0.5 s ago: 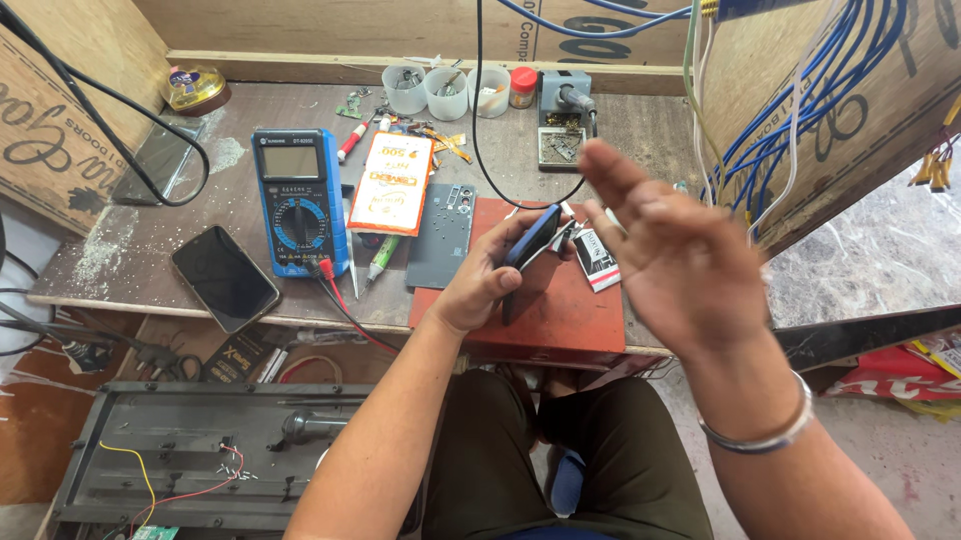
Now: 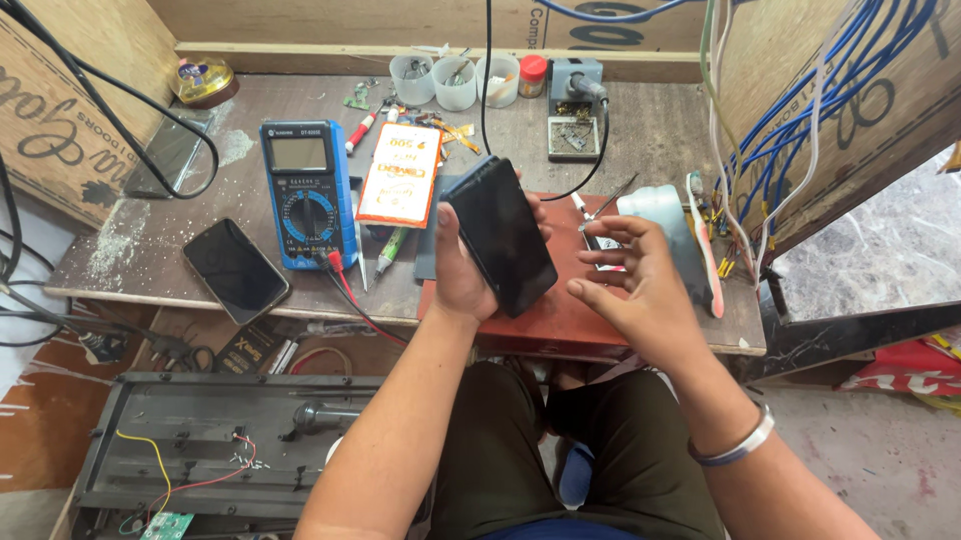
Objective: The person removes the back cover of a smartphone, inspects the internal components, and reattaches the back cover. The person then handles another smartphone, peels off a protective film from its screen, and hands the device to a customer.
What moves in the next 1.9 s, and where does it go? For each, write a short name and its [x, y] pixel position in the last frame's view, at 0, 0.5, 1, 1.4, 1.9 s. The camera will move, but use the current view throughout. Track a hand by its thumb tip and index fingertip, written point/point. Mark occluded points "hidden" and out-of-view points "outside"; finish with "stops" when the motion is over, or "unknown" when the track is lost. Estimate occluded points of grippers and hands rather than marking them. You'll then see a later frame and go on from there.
dark blue smartphone: [500, 235] [511, 255] [523, 252] [520, 243] [512, 228]
left hand: [436, 207]/[517, 182] [483, 196]/[510, 200] [519, 201]/[511, 191] [530, 208]/[496, 192] [538, 214]/[492, 194]
right hand: [574, 291]/[602, 228] [540, 299]/[549, 240] [545, 277]/[544, 237] [563, 251]/[575, 232] [552, 275]/[577, 244]

